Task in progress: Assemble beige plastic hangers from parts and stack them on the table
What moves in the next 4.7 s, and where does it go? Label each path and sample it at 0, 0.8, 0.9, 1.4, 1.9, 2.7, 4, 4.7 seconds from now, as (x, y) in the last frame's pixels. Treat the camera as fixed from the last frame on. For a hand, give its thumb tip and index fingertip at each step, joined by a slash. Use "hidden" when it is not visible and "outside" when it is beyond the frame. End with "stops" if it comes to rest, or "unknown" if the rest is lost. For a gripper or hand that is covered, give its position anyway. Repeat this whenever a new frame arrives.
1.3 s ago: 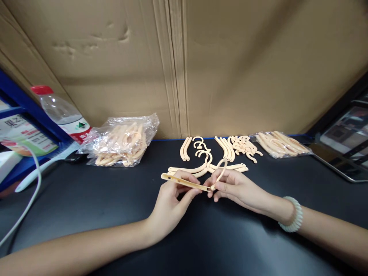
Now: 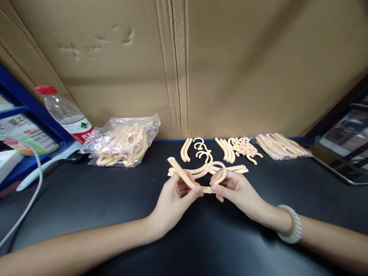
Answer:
beige plastic hanger hook: (221, 173) (208, 173) (208, 173) (207, 171) (204, 171) (203, 173) (206, 173) (222, 165)
beige plastic hanger arm: (223, 148) (223, 148) (223, 147) (227, 147) (231, 140) (226, 154) (218, 171) (240, 177)
left hand: (203, 187)/(193, 181) (210, 190)/(206, 190) (211, 189)/(207, 189) (209, 188)/(205, 187) (207, 186)/(203, 184) (207, 187)/(201, 184) (209, 188)/(203, 187) (189, 172)/(184, 168)
right hand: (211, 187)/(216, 188) (225, 156)/(222, 154) (226, 157)/(221, 154) (231, 145)/(226, 147) (230, 154)/(228, 156) (221, 172)/(218, 169) (207, 193)/(210, 192) (242, 176)/(244, 171)

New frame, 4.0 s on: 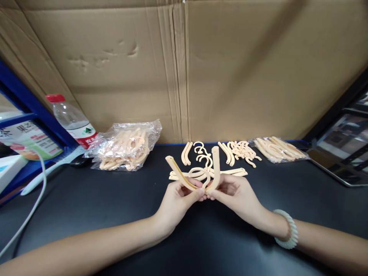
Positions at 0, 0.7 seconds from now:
beige plastic hanger arm: (183, 179) (194, 180)
beige plastic hanger hook: (206, 176) (221, 168)
beige plastic hanger arm: (217, 172) (237, 178)
left hand: (209, 190)/(204, 190) (190, 174)/(185, 171)
right hand: (208, 195)/(210, 194) (241, 178)/(243, 174)

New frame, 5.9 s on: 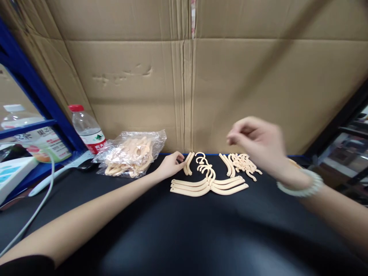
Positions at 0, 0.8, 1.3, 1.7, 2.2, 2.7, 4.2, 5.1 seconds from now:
beige plastic hanger arm: (186, 163) (186, 163) (184, 159) (183, 155) (191, 192) (191, 197) (192, 185) (190, 183)
beige plastic hanger hook: (202, 155) (203, 155) (219, 154) (229, 170) (220, 185) (219, 186) (216, 187) (207, 181)
left hand: (185, 163)/(184, 161) (187, 159)/(185, 158) (189, 161)/(187, 158) (183, 161)/(185, 153) (199, 198)/(198, 195) (203, 202)/(204, 199) (212, 206)/(205, 200) (211, 201)/(206, 201)
right hand: (228, 134)/(229, 137) (203, 152)/(205, 154) (218, 151)/(220, 155) (217, 187)/(217, 183) (214, 197)/(215, 196) (214, 202)/(213, 201) (213, 196)/(213, 198) (228, 169)/(227, 175)

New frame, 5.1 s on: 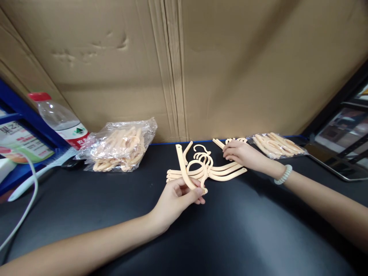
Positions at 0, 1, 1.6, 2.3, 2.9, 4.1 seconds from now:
beige plastic hanger arm: (185, 174) (181, 173) (182, 176) (180, 179) (176, 175) (190, 186)
beige plastic hanger hook: (202, 170) (202, 173) (199, 180) (198, 183) (200, 159) (213, 167)
beige plastic hanger arm: (221, 146) (234, 138) (223, 173) (221, 176) (225, 170) (231, 188)
left hand: (209, 191)/(204, 191) (206, 190)/(200, 188) (206, 192)/(200, 188) (205, 195)/(197, 190) (188, 176)/(181, 178) (182, 184)/(187, 181)
right hand: (225, 155)/(224, 161) (224, 157)/(225, 152) (209, 192)/(207, 187) (203, 198)/(204, 192) (226, 168)/(230, 166) (230, 179)/(222, 166)

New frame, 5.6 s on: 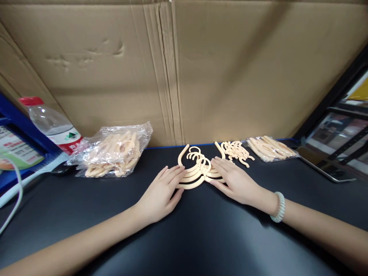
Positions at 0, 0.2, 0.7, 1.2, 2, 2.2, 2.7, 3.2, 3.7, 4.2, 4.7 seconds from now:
beige plastic hanger arm: (181, 154) (181, 154) (181, 154) (181, 154) (185, 150) (182, 171) (177, 185) (177, 192) (179, 194) (179, 192) (177, 187)
beige plastic hanger hook: (197, 149) (197, 149) (197, 149) (196, 149) (213, 142) (210, 167) (208, 173) (210, 175) (209, 178) stops
left hand: (180, 188)/(189, 174) (179, 189)/(189, 175) (178, 189)/(188, 179) (184, 155)/(182, 148) (186, 158)/(187, 154) (194, 181)/(191, 179) (193, 189)/(187, 185) (194, 191)/(190, 191) (194, 192)/(191, 194) (196, 194)/(193, 194) (193, 193)/(189, 189)
right hand: (211, 181)/(209, 163) (211, 182)/(209, 163) (217, 172)/(213, 158) (198, 149)/(205, 151) (212, 141)/(215, 146) (203, 177)/(209, 174) (203, 187)/(205, 185) (205, 189)/(204, 188) (203, 192)/(204, 191) (201, 195)/(206, 194) (202, 192)/(203, 194)

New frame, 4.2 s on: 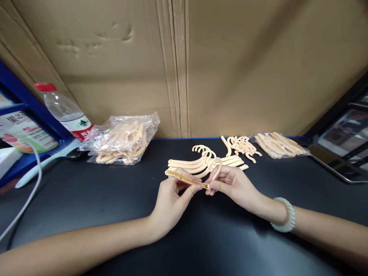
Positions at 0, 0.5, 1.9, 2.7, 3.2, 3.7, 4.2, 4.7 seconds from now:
beige plastic hanger arm: (186, 179) (184, 175) (183, 168) (180, 169) (181, 171) (184, 173) (183, 171) (170, 174)
beige plastic hanger hook: (217, 169) (219, 169) (204, 166) (203, 169) (199, 174) (200, 179) (205, 173) (197, 158)
beige plastic hanger arm: (228, 146) (228, 146) (230, 140) (213, 153) (223, 163) (219, 170) (218, 167) (223, 182)
left hand: (201, 184)/(199, 183) (199, 182)/(195, 178) (207, 182)/(202, 181) (206, 183)/(200, 182) (207, 185)/(202, 185) (208, 191)/(203, 192) (207, 186)/(200, 184) (184, 177)/(179, 174)
right hand: (207, 185)/(212, 184) (208, 182)/(208, 183) (229, 147)/(226, 149) (213, 175)/(211, 161) (209, 183)/(207, 179) (206, 190)/(205, 188) (202, 190)/(203, 184) (237, 180)/(241, 176)

